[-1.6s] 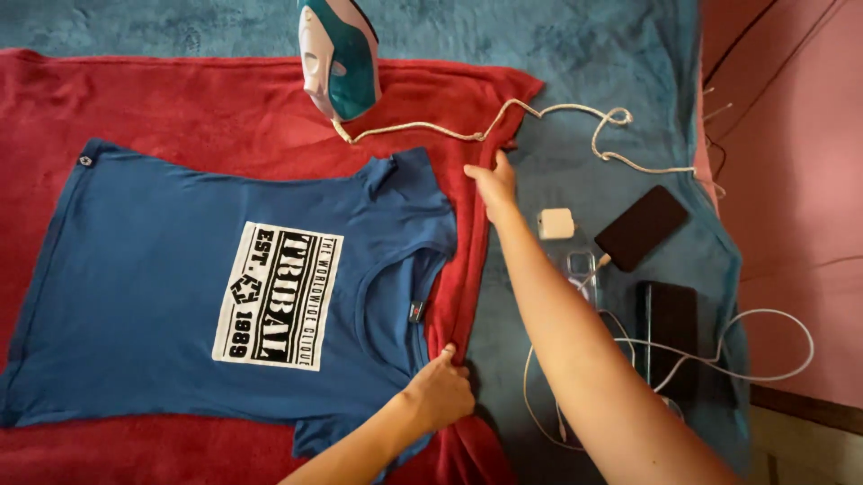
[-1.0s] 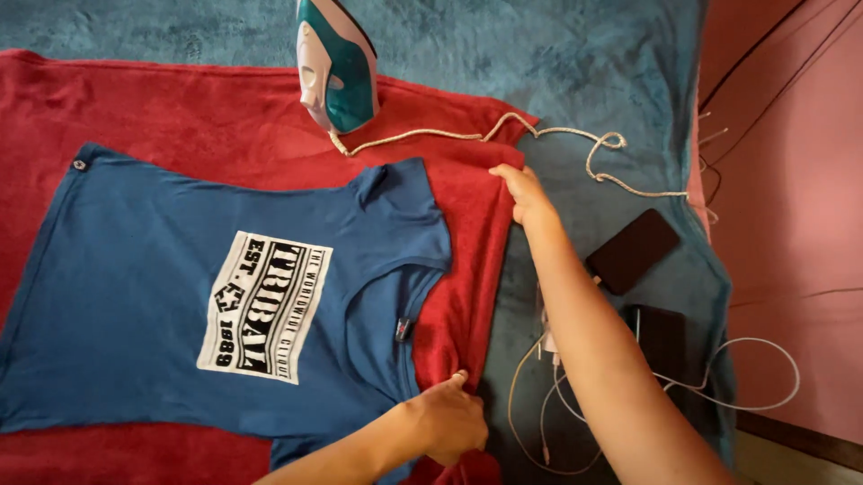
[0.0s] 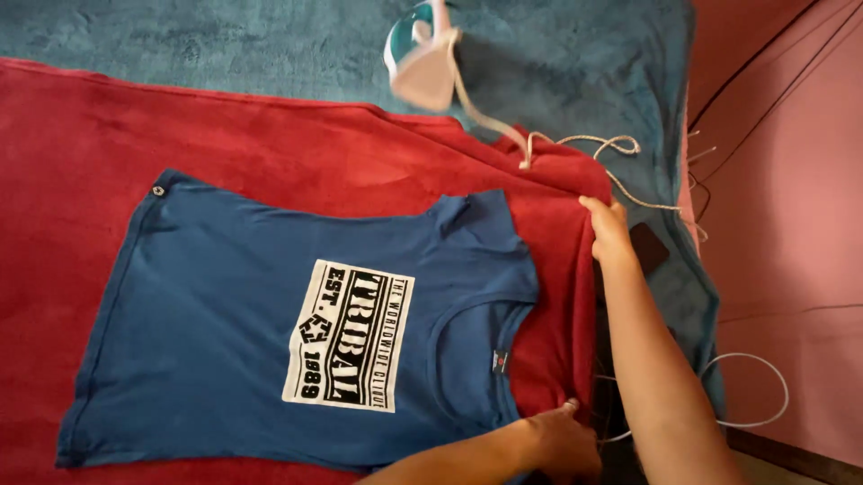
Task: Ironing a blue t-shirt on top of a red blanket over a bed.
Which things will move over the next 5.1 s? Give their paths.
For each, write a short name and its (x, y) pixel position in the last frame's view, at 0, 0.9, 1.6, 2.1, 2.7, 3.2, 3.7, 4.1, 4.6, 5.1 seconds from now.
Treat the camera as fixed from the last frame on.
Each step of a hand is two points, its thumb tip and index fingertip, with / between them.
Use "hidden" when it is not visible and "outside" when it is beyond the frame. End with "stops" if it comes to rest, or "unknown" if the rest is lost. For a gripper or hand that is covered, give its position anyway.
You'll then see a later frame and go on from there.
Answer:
blue printed t-shirt: (303, 330) (303, 330) (303, 330) (303, 330) (303, 330) (303, 330) (422, 292) (372, 441) outside outside
red fleece blanket: (256, 175) (273, 160) (301, 205) (301, 205) (301, 205) (286, 226) (276, 226) (276, 226) (276, 226) (189, 399)
white and teal corded iron: (422, 57) (422, 57) (466, 48) (452, 8) (451, 35) (429, 99) stops
left hand: (562, 477)/(569, 477) (443, 132)/(430, 109) (460, 70)/(462, 75) (453, 100)/(456, 72) (449, 113)/(443, 83) (402, 136)/(406, 127) (401, 304)/(407, 259) (137, 393)/(92, 369) outside outside
right hand: (582, 199)/(583, 189) (555, 136)/(556, 126) (483, 199)/(484, 168) (523, 155)/(532, 153) (586, 129)/(595, 121) (603, 177)/(614, 169) (482, 288)/(483, 250) (556, 327)/(577, 296) outside/(616, 480) outside

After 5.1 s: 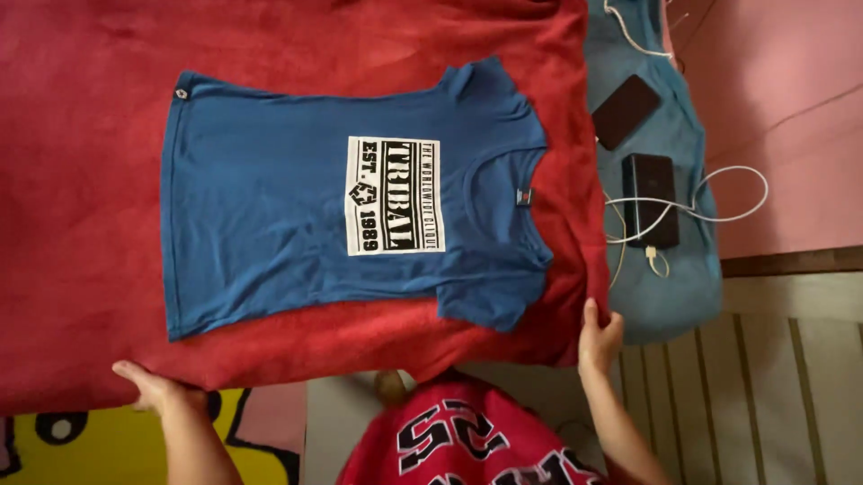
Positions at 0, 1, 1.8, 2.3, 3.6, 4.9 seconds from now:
red fleece blanket: (276, 189) (292, 180) (391, 178) (397, 175) (436, 96) (336, 191)
white square power adapter: hidden hidden (615, 120) (615, 120) (629, 108) (656, 93)
white charger with cable: hidden hidden (597, 186) (578, 192) (617, 218) hidden
black smartphone: (624, 112) (624, 112) (624, 112) (624, 112) (657, 128) (679, 116)
left hand: (114, 360)/(110, 412) (255, 282)/(202, 269) (357, 194)/(355, 194) (374, 205)/(366, 191) (456, 214)/(455, 202) (540, 242)/(537, 198)
right hand: (589, 303)/(604, 310) (586, 333)/(588, 325) (588, 247)/(582, 241) (561, 199)/(606, 169) (620, 125)/(645, 87) (579, 166)/(591, 136)

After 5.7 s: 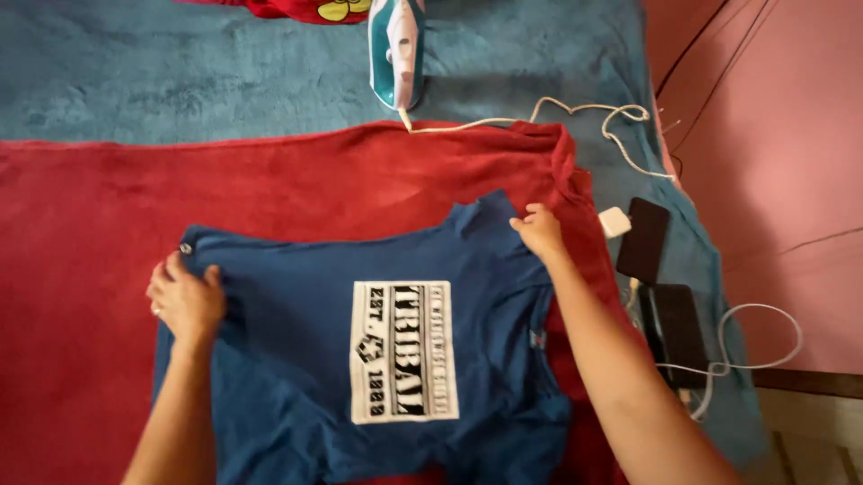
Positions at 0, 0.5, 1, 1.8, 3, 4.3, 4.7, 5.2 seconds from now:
blue printed t-shirt: (361, 344) (363, 333) (379, 308) (392, 314) (363, 341) (388, 303) (392, 304) (374, 314)
left hand: (216, 268)/(175, 250) (149, 249)/(154, 247) (199, 222)/(188, 237) (348, 475)/(349, 427) (238, 439)/(196, 408) (227, 189)/(222, 181) (246, 190)/(228, 173) (254, 195)/(219, 166)
right hand: (513, 220)/(531, 204) (538, 182)/(533, 186) (478, 229)/(495, 195) (484, 444)/(481, 404) (580, 401)/(594, 394) (432, 185)/(437, 174) (446, 186)/(442, 177) (412, 215)/(412, 182)

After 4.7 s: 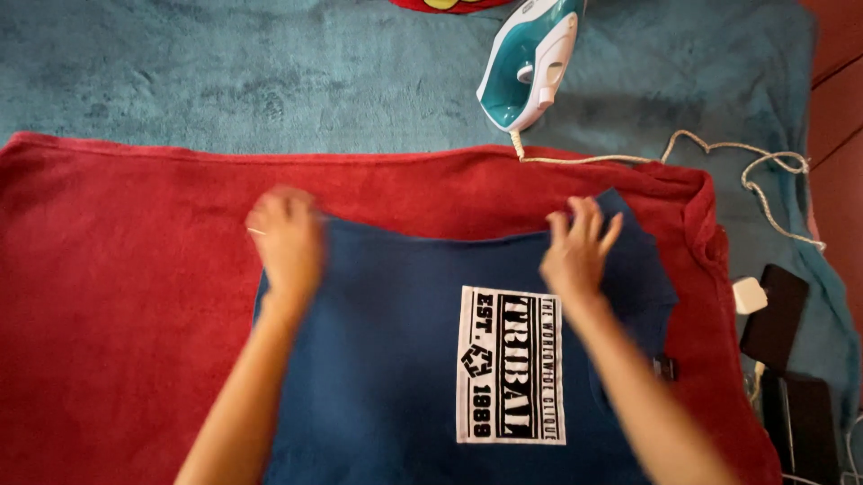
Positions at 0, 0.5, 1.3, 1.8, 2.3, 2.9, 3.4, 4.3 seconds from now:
blue printed t-shirt: (456, 353) (431, 362) stops
white and teal corded iron: (530, 63) (530, 63) (527, 49) (423, 171) (357, 480) (332, 450) (265, 436) (266, 368)
left hand: (318, 217)/(300, 196) (326, 224)/(291, 186) (545, 118)/(521, 79) (441, 140)/(444, 152) (371, 445)/(373, 462) (348, 420)/(355, 434) (256, 400)/(277, 419) (250, 325)/(273, 346)
right hand: (552, 237)/(550, 226) (507, 267)/(512, 228) (593, 172)/(596, 154) (628, 213)/(630, 167) (529, 349)/(528, 314) (403, 387)/(406, 346) (357, 396)/(362, 347) (354, 403)/(344, 356)

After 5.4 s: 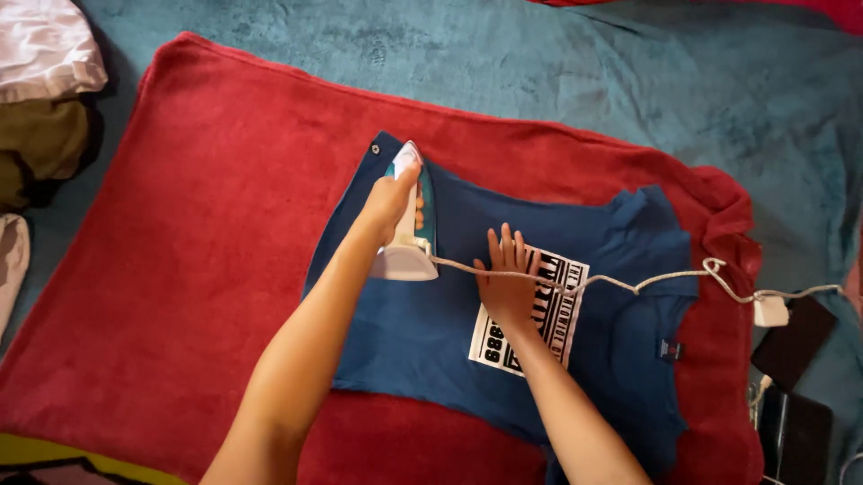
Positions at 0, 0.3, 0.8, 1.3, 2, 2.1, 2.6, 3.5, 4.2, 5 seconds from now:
white and teal corded iron: (405, 213) (403, 278) (421, 297) (448, 280) (583, 458) (586, 469) (611, 438) (632, 471) (471, 460) (493, 428)
left hand: (418, 166)/(421, 189) (417, 237)/(422, 259) (442, 267)/(442, 287) (478, 247)/(472, 267) (632, 456)/(619, 458) (640, 465)/(620, 470) (660, 422)/(642, 435) (697, 478)/outside (502, 464)/(498, 434) (535, 441)/(510, 439)
right hand: (478, 262)/(494, 230) (481, 269)/(497, 239) (491, 275)/(507, 245) (529, 307)/(547, 277) (699, 427)/(763, 435) (686, 425)/(753, 426) (673, 428)/(704, 420) (681, 452)/(709, 448) (554, 462)/(551, 448) (560, 472)/(553, 459)

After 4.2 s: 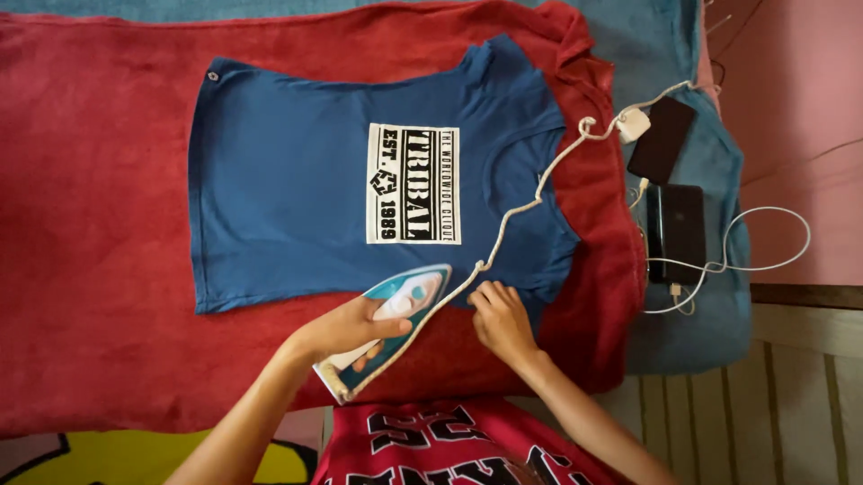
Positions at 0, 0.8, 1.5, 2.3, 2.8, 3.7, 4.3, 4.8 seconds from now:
white and teal corded iron: (384, 330) (404, 300) (372, 342) (330, 302) (278, 311) (230, 295) (242, 317) (236, 323)
left hand: (409, 320)/(407, 302) (440, 294)/(426, 305) (400, 332)/(396, 343) (337, 274)/(348, 289) (266, 276)/(277, 286) (201, 255)/(215, 265) (212, 281)/(228, 289) (208, 288)/(225, 300)
right hand: (480, 313)/(472, 303) (484, 318)/(475, 310) (443, 293)/(437, 260) (422, 307)/(389, 283) (342, 289)/(323, 254) stops

